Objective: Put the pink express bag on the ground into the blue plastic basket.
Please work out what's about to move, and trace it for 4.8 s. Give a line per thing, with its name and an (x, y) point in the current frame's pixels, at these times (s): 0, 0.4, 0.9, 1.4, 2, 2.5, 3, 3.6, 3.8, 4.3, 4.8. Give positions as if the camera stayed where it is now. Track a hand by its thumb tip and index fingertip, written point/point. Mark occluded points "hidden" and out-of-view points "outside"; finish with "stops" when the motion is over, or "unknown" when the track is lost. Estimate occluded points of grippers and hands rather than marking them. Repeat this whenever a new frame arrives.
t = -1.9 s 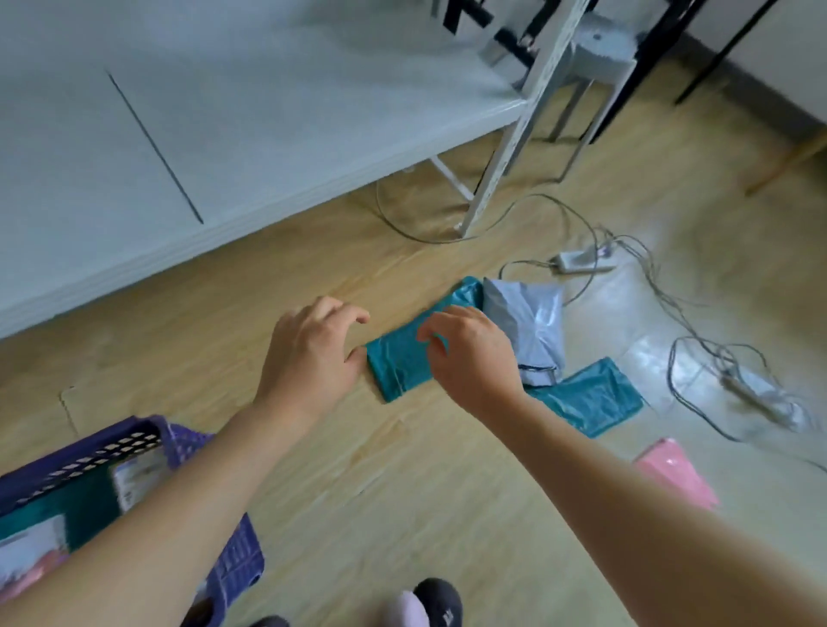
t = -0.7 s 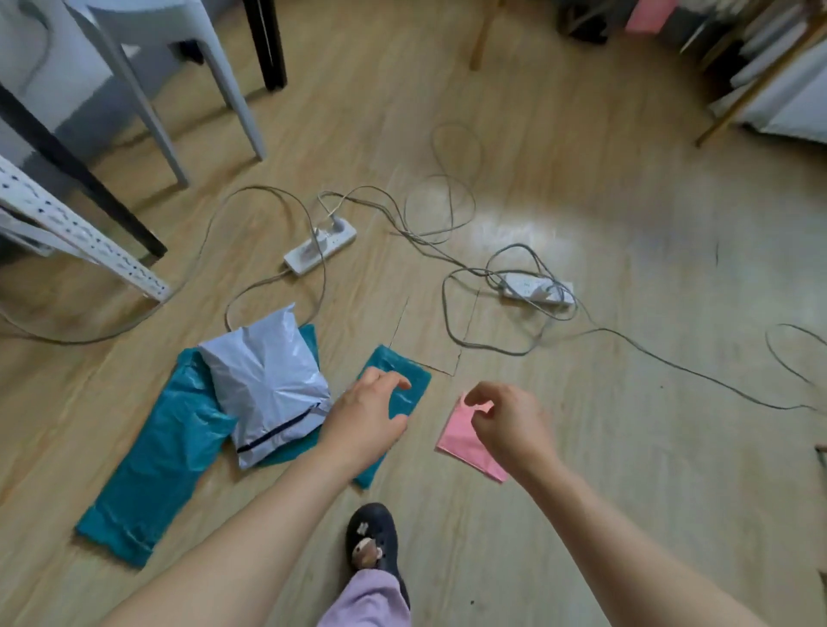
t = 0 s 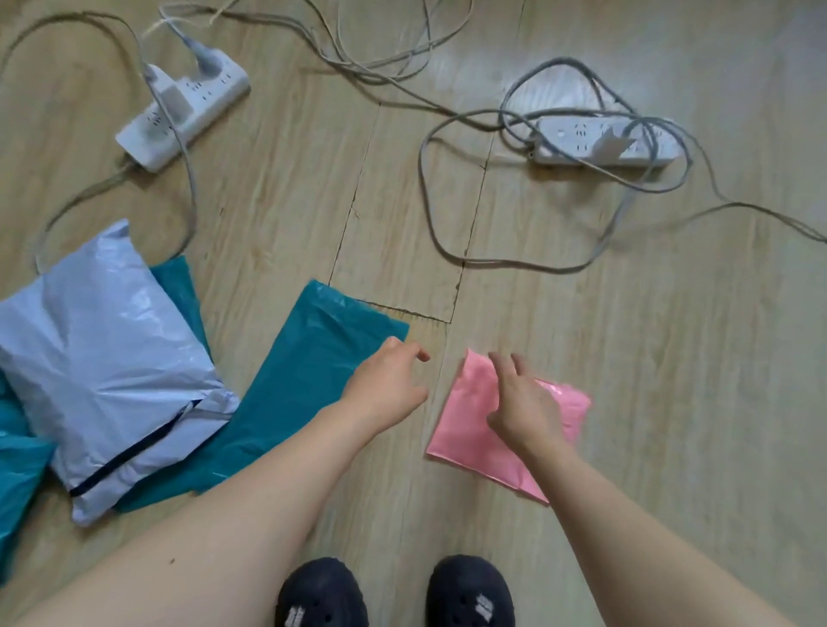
pink express bag: (504, 427) (480, 410) outside hidden hidden hidden hidden outside outside outside hidden
left hand: (423, 384)/(428, 353) (385, 366)/(385, 344) unknown
right hand: (510, 406)/(492, 356) (477, 373)/(470, 373) unknown

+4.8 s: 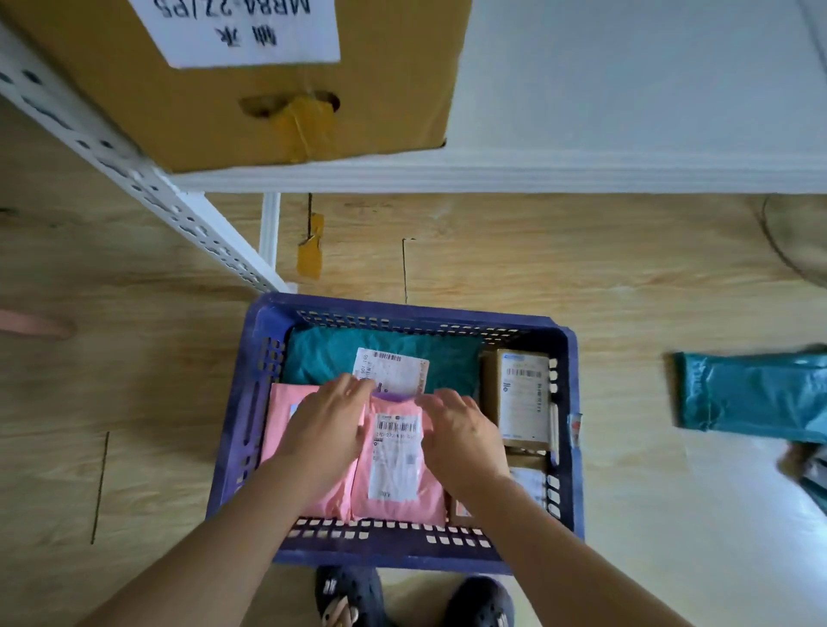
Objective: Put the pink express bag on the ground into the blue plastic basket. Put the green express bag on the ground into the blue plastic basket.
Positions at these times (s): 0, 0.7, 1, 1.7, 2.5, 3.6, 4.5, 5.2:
green express bag: (756, 394) (756, 394) (756, 394) (756, 394) (756, 394) outside outside outside
left hand: (357, 420)/(377, 380) outside outside outside outside outside outside outside
right hand: (437, 422)/(413, 391) outside outside outside outside outside outside outside

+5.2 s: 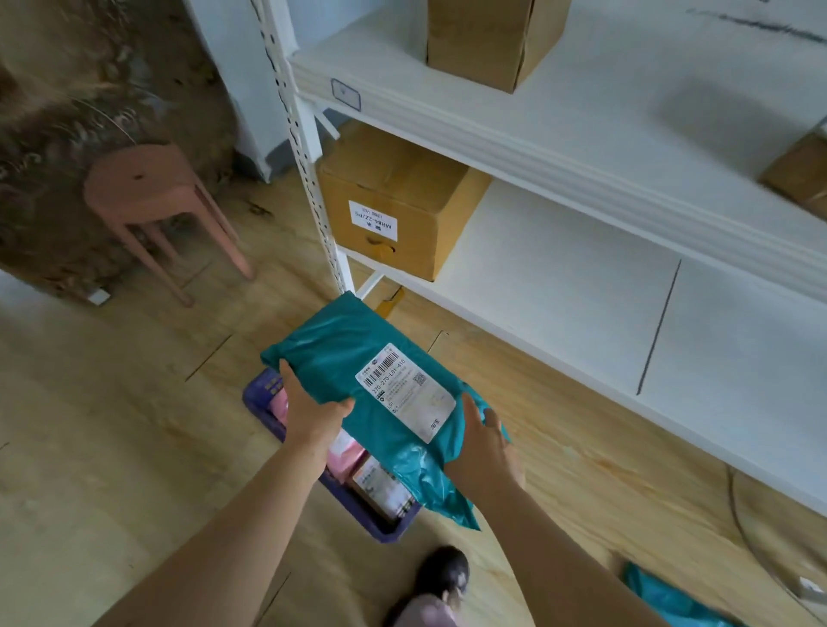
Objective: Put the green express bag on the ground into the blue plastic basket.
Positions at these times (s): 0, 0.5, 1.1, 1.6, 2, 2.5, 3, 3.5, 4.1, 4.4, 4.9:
green express bag: (385, 398) (355, 353) (366, 361) (366, 377) stops
left hand: (351, 399)/(282, 357) (331, 345)/(285, 320) (335, 367)/(317, 348) (337, 376)/(320, 361) (339, 404)/(359, 380) (351, 370)/(371, 356) (407, 327)/(431, 316) (612, 532)/(668, 525) outside outside outside
right hand: (454, 458)/(465, 389) (378, 379)/(391, 358) (375, 398)/(377, 372) (361, 417)/(368, 395) (357, 425)/(368, 401) (382, 394)/(391, 373) (437, 346)/(444, 325) outside/(681, 599) outside unknown

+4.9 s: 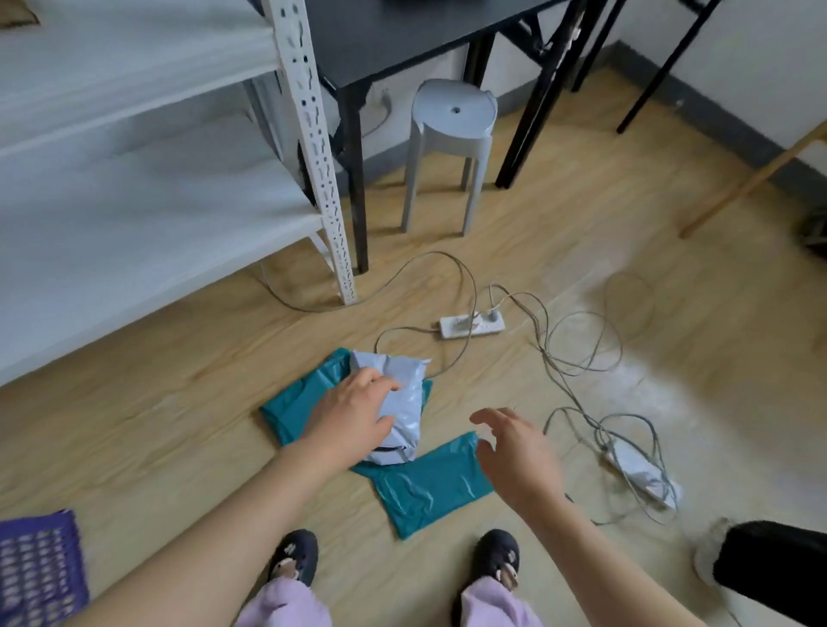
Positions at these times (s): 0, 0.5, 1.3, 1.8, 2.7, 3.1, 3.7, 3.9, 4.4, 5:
green express bag with yellow-marked label: (435, 482) (435, 482) (441, 479) (445, 455) outside outside outside outside outside outside
left hand: (394, 406)/(400, 372) (421, 442)/(416, 416) (400, 446)/(402, 441) (394, 462)/(391, 445) outside outside unknown
right hand: (484, 429)/(470, 404) (491, 439)/(470, 417) (445, 453)/(435, 445) (446, 446)/(438, 445) outside outside outside outside outside outside

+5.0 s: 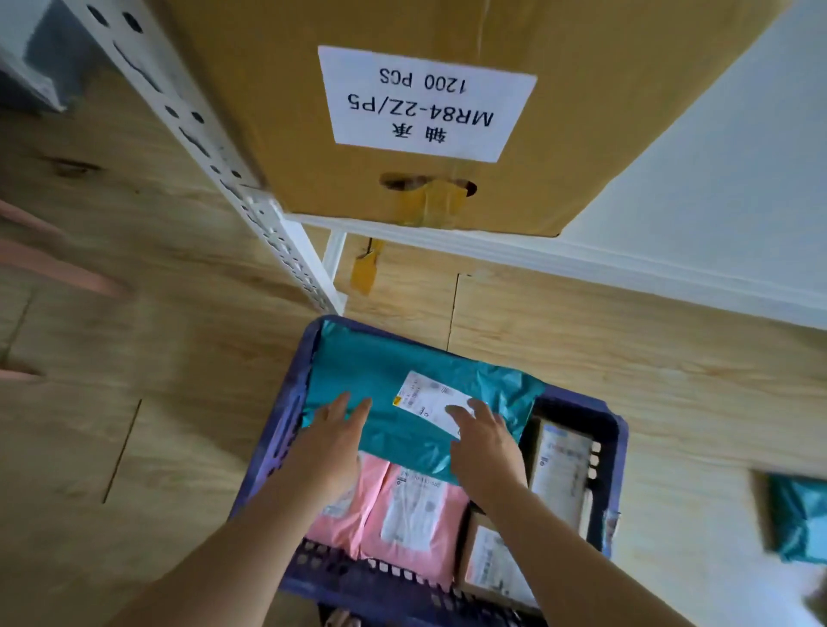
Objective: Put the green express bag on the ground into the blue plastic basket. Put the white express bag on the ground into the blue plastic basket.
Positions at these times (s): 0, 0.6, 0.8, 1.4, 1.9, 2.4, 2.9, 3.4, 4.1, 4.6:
green express bag with yellow-marked label: (413, 401) (412, 424) (416, 424) (411, 415) (428, 414) stops
left hand: (352, 441)/(369, 384) (377, 405)/(392, 362) (388, 418)/(396, 386) (394, 442)/(401, 415) (441, 443)/(450, 401) unknown
right hand: (465, 436)/(450, 397) (469, 415)/(482, 426) (490, 415)/(497, 424) (487, 444)/(486, 407) (556, 464)/(537, 439) unknown

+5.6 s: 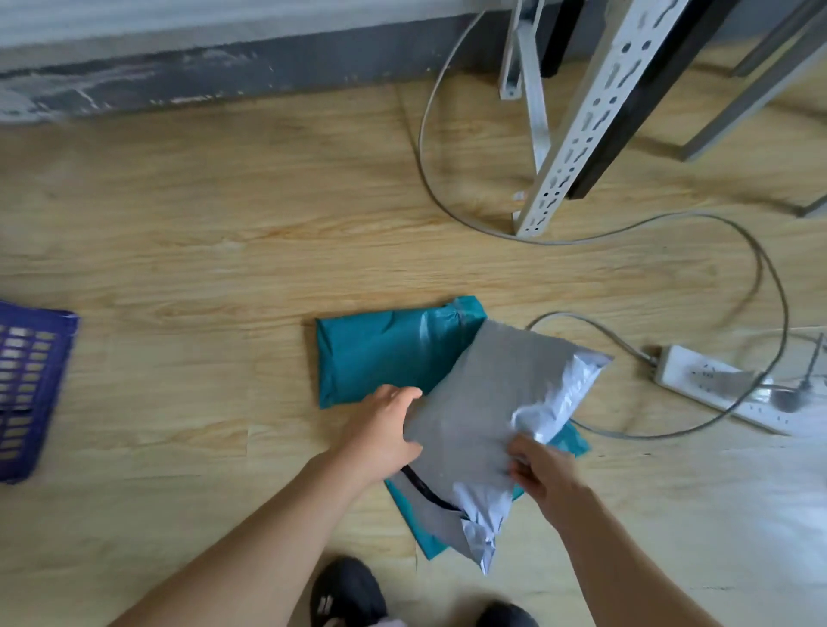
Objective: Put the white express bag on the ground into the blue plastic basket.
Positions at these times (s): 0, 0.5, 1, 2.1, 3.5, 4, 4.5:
white express bag: (488, 427) (479, 315) hidden hidden outside outside outside
left hand: (420, 437)/(420, 381) (295, 580)/(244, 292) unknown
right hand: (508, 451)/(516, 451) (440, 349)/(496, 362) unknown

